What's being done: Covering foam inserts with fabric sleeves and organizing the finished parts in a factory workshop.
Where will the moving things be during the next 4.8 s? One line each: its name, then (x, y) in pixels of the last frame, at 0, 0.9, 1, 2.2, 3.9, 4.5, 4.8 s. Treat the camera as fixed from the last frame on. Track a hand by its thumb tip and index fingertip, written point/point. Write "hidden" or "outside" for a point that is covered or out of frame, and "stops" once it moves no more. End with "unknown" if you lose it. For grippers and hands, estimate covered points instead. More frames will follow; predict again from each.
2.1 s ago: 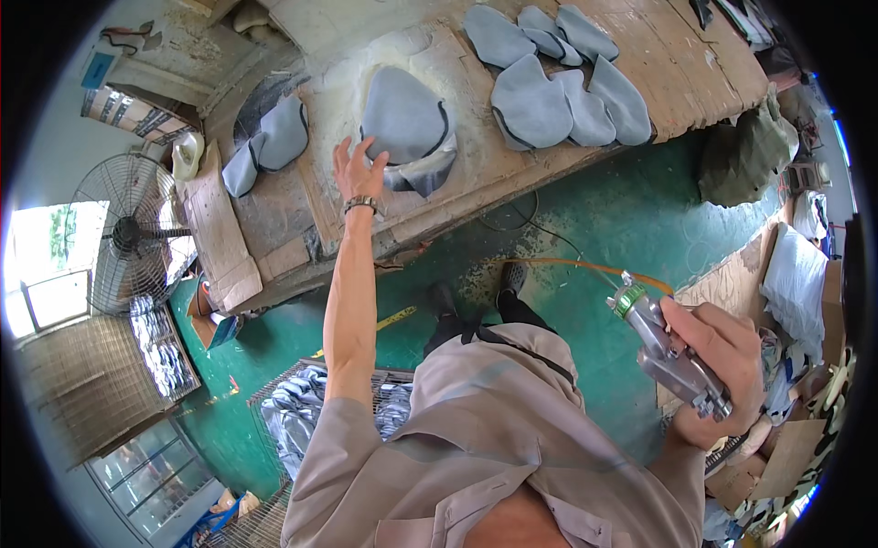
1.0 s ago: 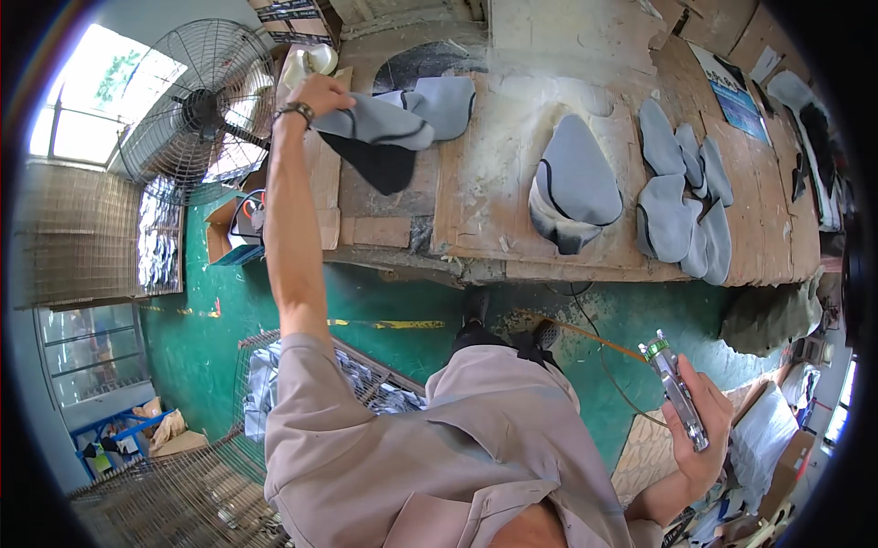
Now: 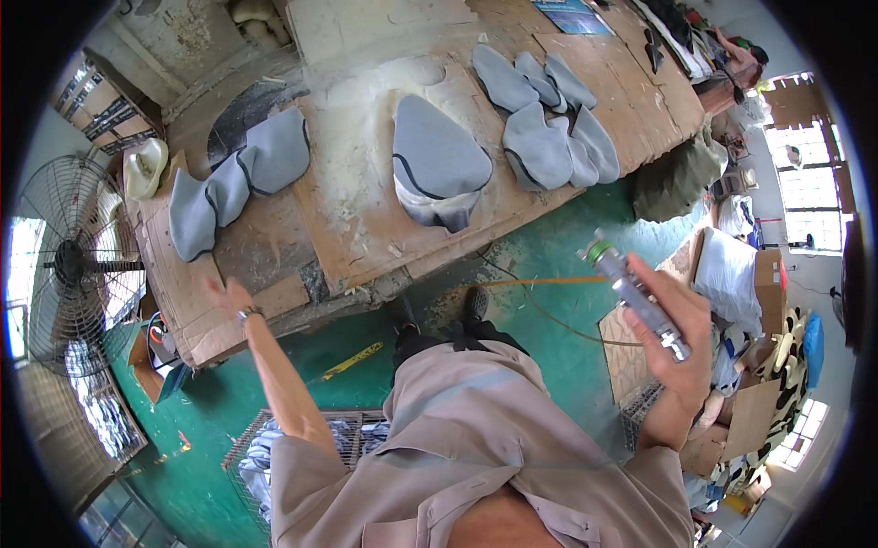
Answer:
metal spray gun with green collar: (637, 299) (698, 323) (698, 320) (584, 486) (720, 279) (713, 310) (705, 329)
left hand: (228, 281)/(204, 277) (389, 381)/(377, 376) (389, 380)/(378, 375) (380, 375)/(376, 368) (385, 188)/(358, 176) (368, 320)/(353, 312) (370, 303)/(354, 294)
right hand: (631, 324)/(633, 263) (697, 338)/(701, 285) (696, 335)/(700, 280) (582, 506)/(598, 443) (715, 291)/(723, 247) (724, 320)/(714, 281) (720, 332)/(715, 289)

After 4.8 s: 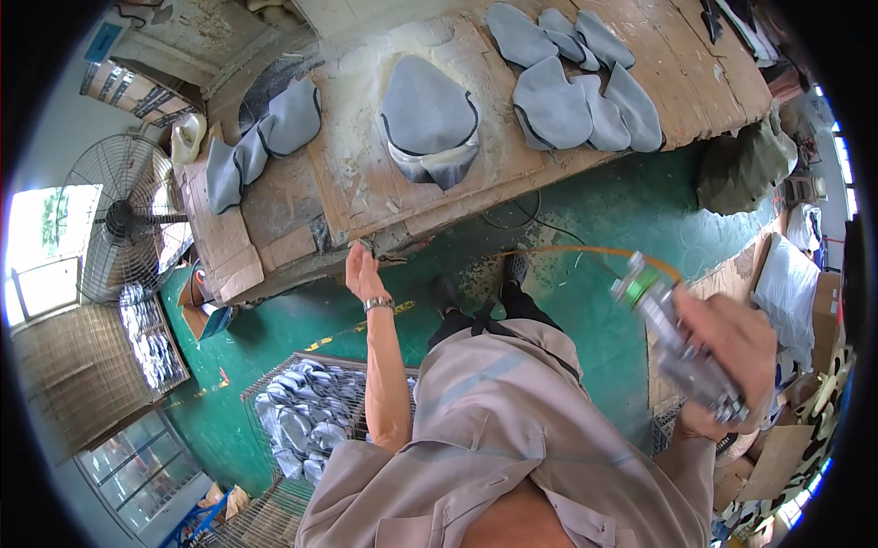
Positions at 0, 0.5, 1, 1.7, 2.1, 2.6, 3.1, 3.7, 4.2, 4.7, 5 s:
metal spray gun with green collar: (675, 342) (704, 348) (711, 348) (622, 346) (611, 349) (646, 332) (567, 318) (339, 422) (427, 473) (634, 425) (697, 372)
grey fabric piece with black trim: (427, 107) (427, 106) (427, 99) (263, 99) (316, 178) (310, 186) stops
left hand: (367, 254)/(355, 244) (396, 142)/(389, 122) (394, 116)/(393, 111) (244, 145)/(241, 141) (312, 228)/(308, 217) (320, 259)/(303, 252) (374, 299)/(368, 289) (379, 306)/(378, 297) (382, 299)/(380, 290) (389, 166)/(383, 152) (396, 137)/(387, 126)
right hand: (698, 355)/(708, 281) (713, 376)/(707, 309) (716, 372)/(716, 316) (631, 367)/(622, 297) (616, 371)/(608, 295) (634, 375)/(644, 285) (579, 361)/(573, 250) (364, 436)/(308, 365) (452, 484)/(414, 438) (642, 439)/(653, 381) (688, 397)/(706, 333)

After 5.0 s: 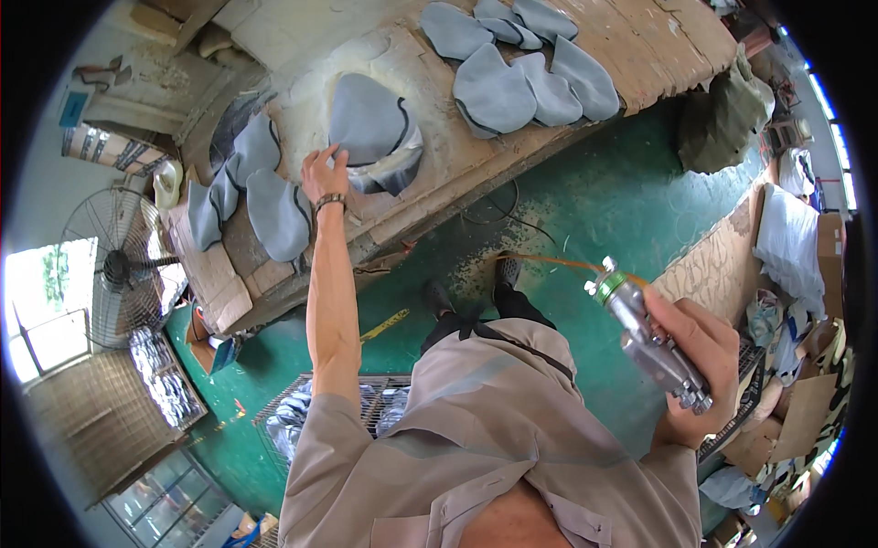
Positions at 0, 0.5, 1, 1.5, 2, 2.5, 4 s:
metal spray gun with green collar: (648, 340) (688, 252) (639, 206) (601, 227) (642, 267) (688, 272) (438, 252)
grey fabric piece with black trim: (366, 119) (367, 117) (368, 116) (368, 116) (368, 116) (366, 112) (247, 248)
left hand: (345, 154)/(335, 145) (344, 161)/(335, 150) (344, 171)/(321, 159) (347, 256)/(333, 251) (349, 165)/(334, 151) (338, 144)/(330, 140) (260, 306)/(241, 299)
right hand: (643, 371)/(649, 291) (686, 276)/(684, 202) (640, 238)/(625, 142) (615, 247)/(594, 180) (650, 313)/(623, 216) (687, 296)/(687, 216) (455, 293)/(420, 193)

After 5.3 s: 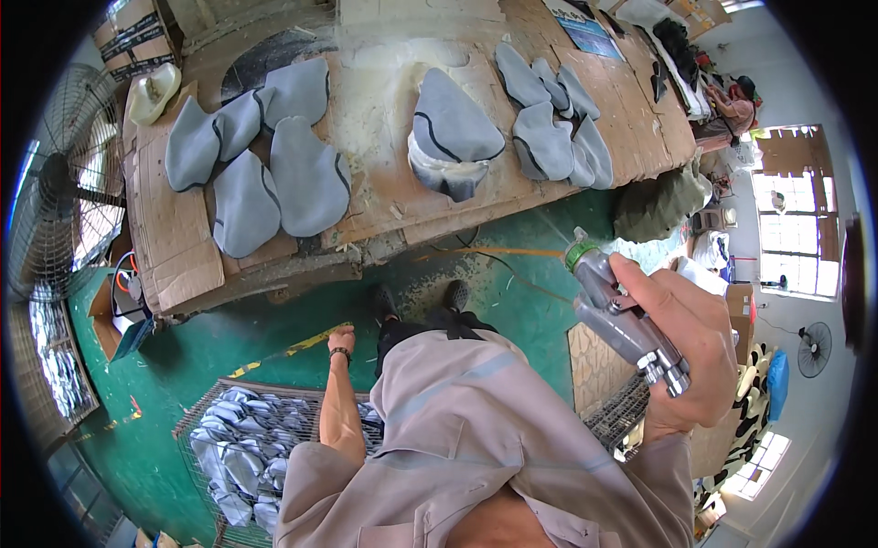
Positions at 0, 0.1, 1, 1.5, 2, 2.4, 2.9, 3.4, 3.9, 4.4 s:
metal spray gun with green collar: (621, 312) (622, 324) (678, 332) (705, 295) (715, 269) (712, 249) (706, 253) (702, 255) (699, 279) (706, 273)
left hand: (348, 332)/(349, 326) (348, 329)/(350, 322) (384, 210)/(381, 197) (411, 146)/(406, 130) (415, 151)/(405, 134) (421, 149)/(414, 132) (428, 161)/(419, 140) (403, 159)/(376, 141) (363, 233)/(347, 219) (416, 153)/(409, 134)
right hand: (629, 330)/(627, 251) (636, 364)/(630, 259) (676, 352)/(684, 295) (693, 329)/(692, 279) (707, 300)/(698, 257) (705, 268)/(701, 235) (695, 280)/(699, 227) (705, 274)/(698, 230) (700, 299)/(690, 262) (698, 294)/(702, 249)

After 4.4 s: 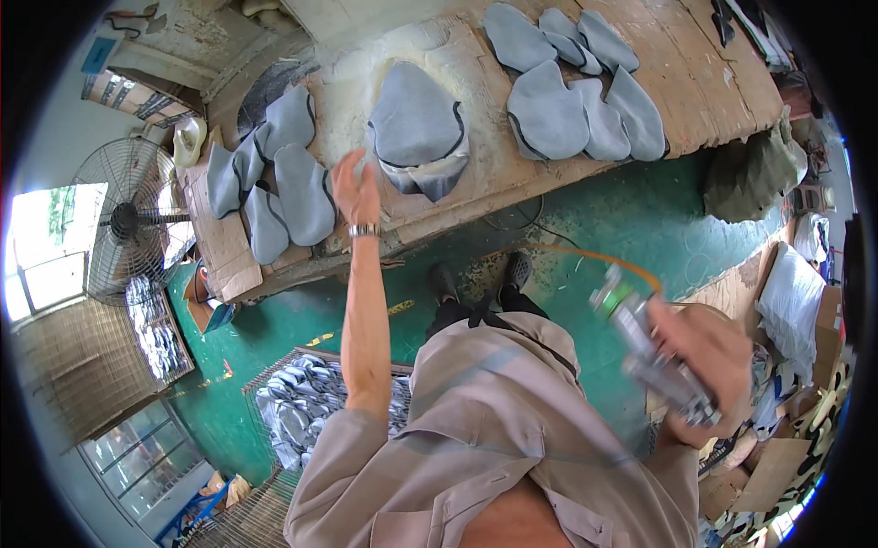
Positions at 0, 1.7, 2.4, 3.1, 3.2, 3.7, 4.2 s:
metal spray gun with green collar: (654, 349) (415, 320) (383, 250) (460, 74) (466, 72) (475, 82) (475, 82)
grey fabric piece with black trim: (414, 116) (248, 262) (224, 255) (217, 248) (220, 243) (227, 234) (156, 301)
grey fabric piece with black trim: hidden (385, 175) (368, 200) (358, 205) (360, 204) (359, 204) (356, 212)
left hand: (367, 167)/(355, 152) (206, 270)/(201, 262) (176, 271)/(171, 261) (172, 285)/(170, 282) (174, 288)/(171, 283) (183, 288)/(179, 280) (116, 359)/(113, 350)
right hand: (651, 376)/(661, 299) (441, 335)/(416, 280) (405, 272)/(380, 218) (463, 97)/(482, 65) (470, 93)/(490, 65) (420, 122)/(424, 92) (380, 165)/(364, 130)

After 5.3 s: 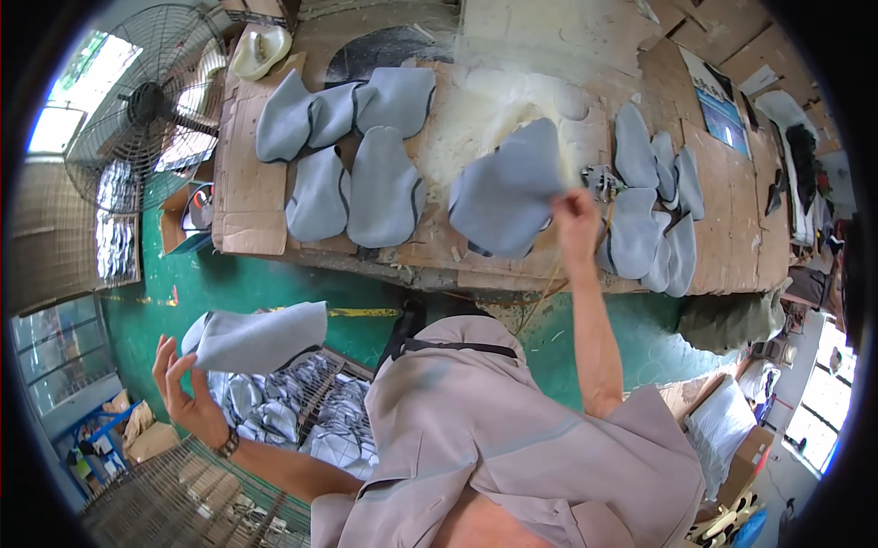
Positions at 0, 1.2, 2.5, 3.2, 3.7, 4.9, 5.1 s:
grey fabric piece with black trim: (384, 188) (384, 188) (384, 188) (390, 200) (158, 355) (180, 449) (180, 449)
grey fabric piece with black trim: (318, 196) (318, 196) (318, 196) (329, 215) (186, 370) (213, 438) (213, 438)
grey fabric piece with black trim: (258, 340) (277, 347) (239, 337) (214, 361) (219, 439) (256, 467) (260, 451)
grey fabric piece with black trim: (502, 203) (532, 208) (532, 208) hidden hidden hidden hidden
left hand: (194, 361)/(190, 354) (254, 374)/(252, 369) (211, 361)/(209, 358) (213, 385)/(212, 383) (225, 456)/(223, 457) (266, 462)/(255, 464) (272, 445)/(269, 447)
right hand: (551, 201)/(556, 200) (519, 252)/(541, 248) (362, 222)/(384, 221) (373, 218)/(380, 216) (179, 360)/(179, 343) (279, 307)/(281, 291) (282, 307)/(284, 289)

